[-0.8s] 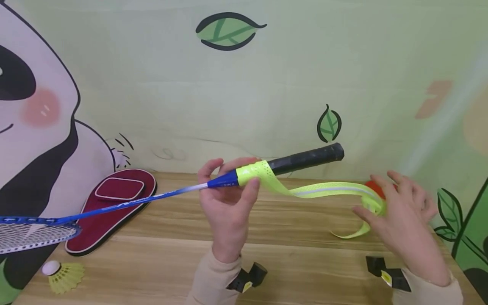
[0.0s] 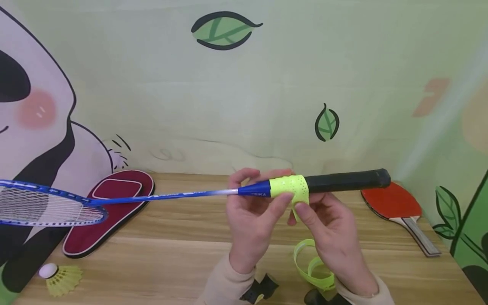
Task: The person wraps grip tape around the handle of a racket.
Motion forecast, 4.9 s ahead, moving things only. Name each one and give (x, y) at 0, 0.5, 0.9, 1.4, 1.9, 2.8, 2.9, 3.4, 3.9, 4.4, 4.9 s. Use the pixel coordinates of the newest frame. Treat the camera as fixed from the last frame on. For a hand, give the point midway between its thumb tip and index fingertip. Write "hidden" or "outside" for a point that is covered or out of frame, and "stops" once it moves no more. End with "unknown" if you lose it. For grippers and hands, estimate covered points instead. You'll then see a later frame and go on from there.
blue and white badminton racket: (183, 195) (188, 194) (191, 189) (196, 185) (200, 186) (199, 187) (198, 188) (196, 192) stops
neon yellow grip tape: (297, 192) (301, 195) (302, 197) (306, 195) (307, 192) (306, 192) (306, 193) stops
left hand: (270, 182) (276, 185) (277, 186) (278, 181) (279, 181) (278, 183) (278, 184) (278, 185) (277, 187) (279, 186) (278, 180)
right hand: (289, 200) (293, 186) (295, 188) (296, 191) (297, 190) (296, 192) (296, 193) (296, 192) (299, 188) stops

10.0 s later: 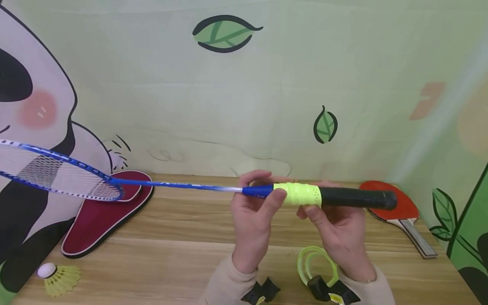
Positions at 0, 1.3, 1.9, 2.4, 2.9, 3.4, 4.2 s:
blue and white badminton racket: (193, 186) (194, 181) (193, 175) (191, 175) (189, 178) (188, 181) (186, 174)
left hand: (273, 180) (269, 181) (273, 181) (271, 181) (269, 183) (267, 183) (265, 175)

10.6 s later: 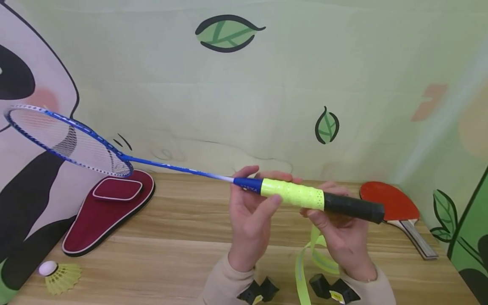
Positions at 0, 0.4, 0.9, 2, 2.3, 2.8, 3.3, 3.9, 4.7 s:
neon yellow grip tape: (300, 196) (301, 195) (300, 194) (299, 196) (296, 196) (296, 197) (294, 198) (288, 200) (285, 200)
left hand: (265, 178) (266, 177) (264, 178) (263, 176) (262, 174) (260, 176) (259, 176) (253, 176) (250, 174)
right hand: (302, 198) (302, 197) (302, 198) (301, 194) (299, 196) (299, 198) (297, 199) (292, 196) (288, 198)

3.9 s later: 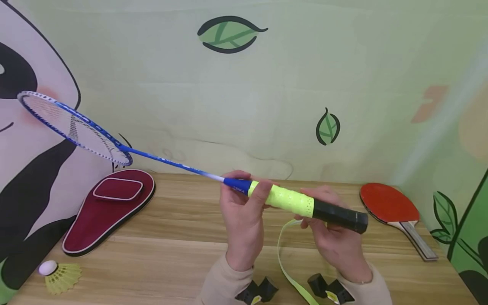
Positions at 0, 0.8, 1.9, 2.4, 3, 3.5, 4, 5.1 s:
blue and white badminton racket: (183, 167) (184, 168) (185, 171) (184, 170) (187, 169) (189, 167) (190, 174) (188, 177)
neon yellow grip tape: (290, 201) (286, 201) (299, 194) (298, 194) (298, 196) (299, 198) (305, 196) (308, 193)
left hand: (255, 177) (252, 175) (259, 172) (260, 172) (261, 176) (261, 177) (265, 179) (269, 180)
right hand: (294, 198) (290, 200) (300, 195) (300, 193) (303, 196) (305, 196) (309, 194) (312, 193)

